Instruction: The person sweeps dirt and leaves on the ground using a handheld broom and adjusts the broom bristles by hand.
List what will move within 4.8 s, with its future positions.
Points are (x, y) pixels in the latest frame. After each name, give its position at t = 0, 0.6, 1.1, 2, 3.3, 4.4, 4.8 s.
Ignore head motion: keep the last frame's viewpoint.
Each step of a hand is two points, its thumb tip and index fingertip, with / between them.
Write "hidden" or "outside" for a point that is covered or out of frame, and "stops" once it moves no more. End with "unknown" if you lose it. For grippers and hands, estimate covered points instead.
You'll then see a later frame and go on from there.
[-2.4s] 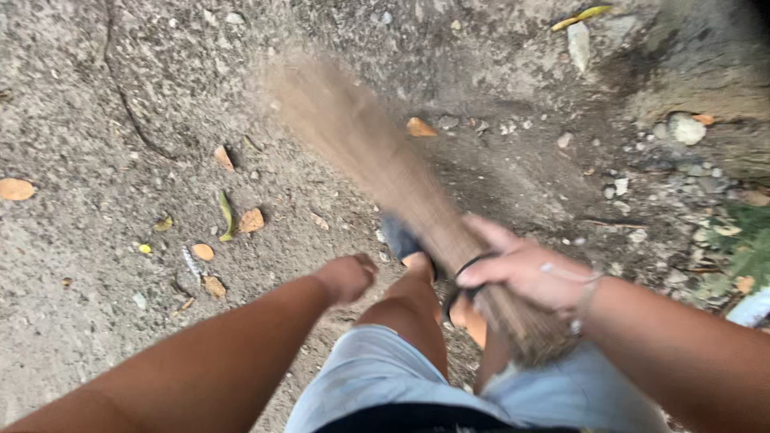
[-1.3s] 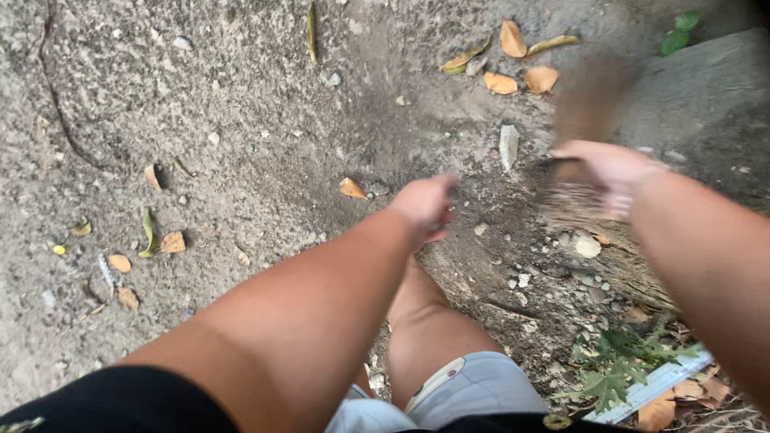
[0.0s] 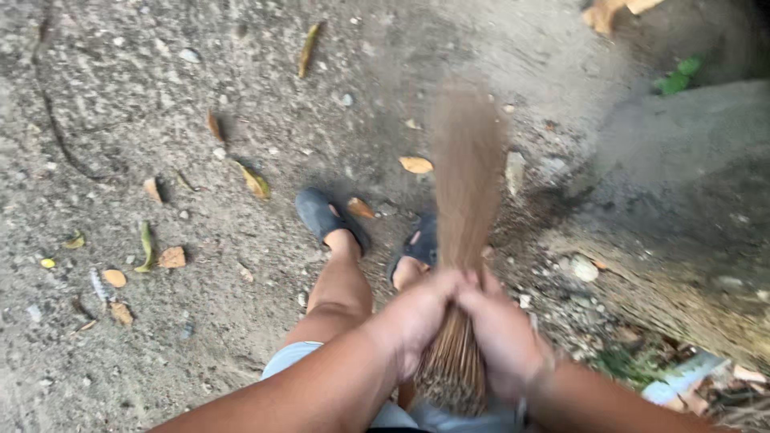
brown stick broom with black band: (461, 247) (273, 117) outside (255, 37) (278, 334) outside outside
left hand: (458, 267)/(467, 270) (295, 169)/(303, 169) outside outside (247, 311)/(257, 291) outside outside
right hand: (452, 280)/(447, 257) (294, 192)/(299, 148) (176, 28)/(172, 34) (299, 13)/(305, 39) (283, 306)/(306, 307) outside outside/(14, 314)

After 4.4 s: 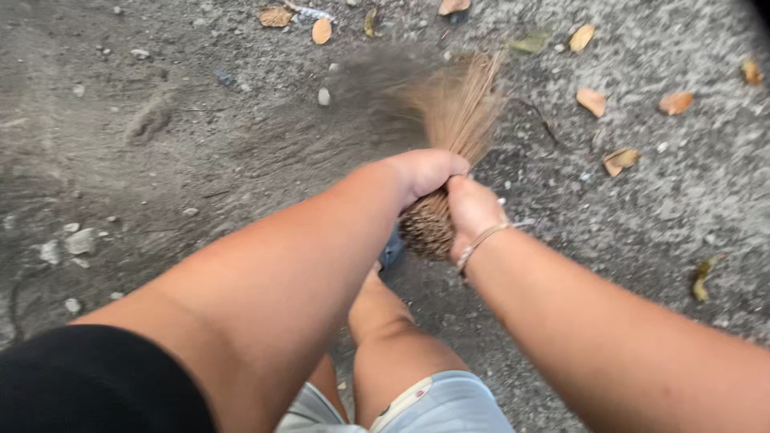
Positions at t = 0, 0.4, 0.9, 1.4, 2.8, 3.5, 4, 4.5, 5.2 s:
brown stick broom with black band: (451, 150) (289, 113) (341, 16) outside outside outside outside outside outside
left hand: (466, 172)/(467, 188) (320, 124)/(322, 134) (360, 43)/(366, 68) (126, 0)/(156, 21) outside outside outside outside outside
right hand: (436, 180)/(417, 179) (313, 144)/(298, 149) (326, 39)/(314, 48) (116, 29)/(107, 45) outside outside outside outside outside

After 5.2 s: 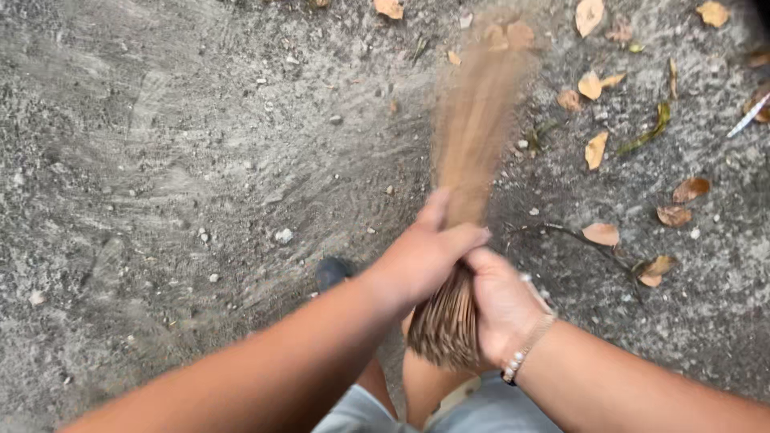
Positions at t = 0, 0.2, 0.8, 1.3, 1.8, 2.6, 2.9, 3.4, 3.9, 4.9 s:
brown stick broom with black band: (467, 186) (377, 277) (521, 196) outside hidden hidden hidden hidden hidden hidden
left hand: (479, 233)/(455, 194) (428, 271)/(407, 277) (527, 244)/(512, 197) outside unknown
right hand: (455, 238)/(421, 248) (420, 279)/(392, 295) (500, 247)/(479, 239) (402, 100)/(399, 55) unknown

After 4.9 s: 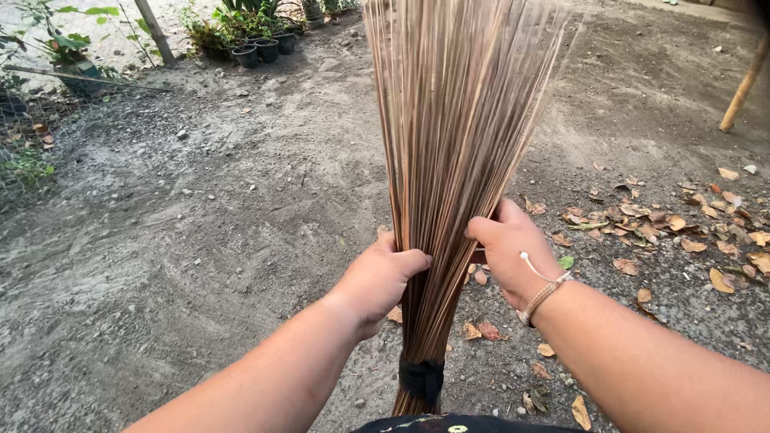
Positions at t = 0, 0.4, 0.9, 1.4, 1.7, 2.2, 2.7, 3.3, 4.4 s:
brown stick broom with black band: (443, 198) (415, 205) (417, 209) (415, 217) (405, 219) (398, 229) (305, 240) (284, 267) (509, 339)
left hand: (426, 258)/(425, 242) (402, 245)/(408, 248) (409, 250)/(416, 255) (403, 264)/(413, 275) (389, 267)/(401, 283) (387, 283)/(393, 282) (335, 279)/(344, 276) (287, 290)/(305, 288) (518, 358)/(513, 363)
right hand: (467, 223)/(462, 206) (454, 249)/(445, 247) (451, 249)/(441, 246) (443, 259)/(445, 277) (439, 265)/(439, 282) (454, 273)/(445, 295) (384, 360)/(385, 367) (316, 405)/(341, 353) (515, 379)/(509, 380)

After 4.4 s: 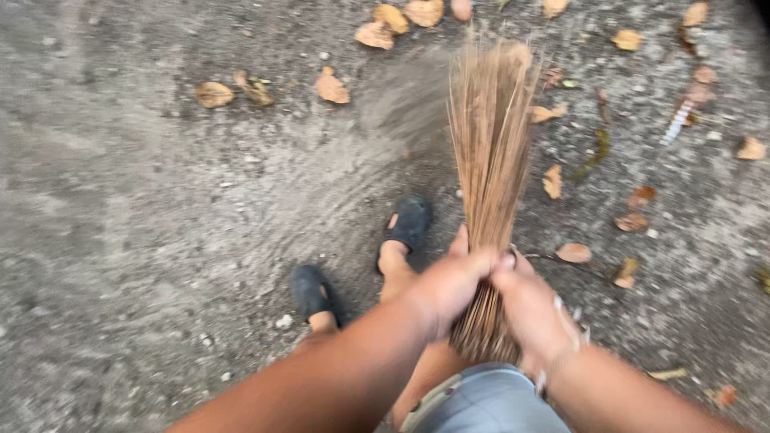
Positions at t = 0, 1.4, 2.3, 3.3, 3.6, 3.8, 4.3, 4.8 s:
brown stick broom with black band: (491, 198) (227, 118) outside outside outside outside outside outside
left hand: (502, 256)/(489, 230) (248, 145)/(265, 163) outside outside outside outside outside outside
right hand: (489, 267)/(480, 256) (242, 159)/(234, 165) outside outside outside outside outside outside

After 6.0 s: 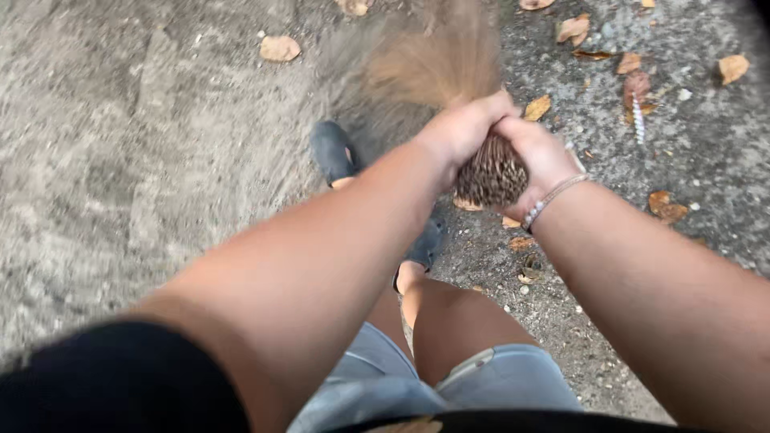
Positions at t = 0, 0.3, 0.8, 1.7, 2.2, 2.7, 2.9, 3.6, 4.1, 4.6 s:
brown stick broom with black band: (467, 102) outside outside outside outside outside outside outside outside outside
left hand: (505, 104)/(508, 120) (427, 37)/(426, 10) (329, 2)/(352, 36) outside outside outside outside outside outside outside
right hand: (486, 120)/(464, 125) (410, 50)/(403, 37) (317, 39)/(304, 59) outside outside outside outside outside outside outside

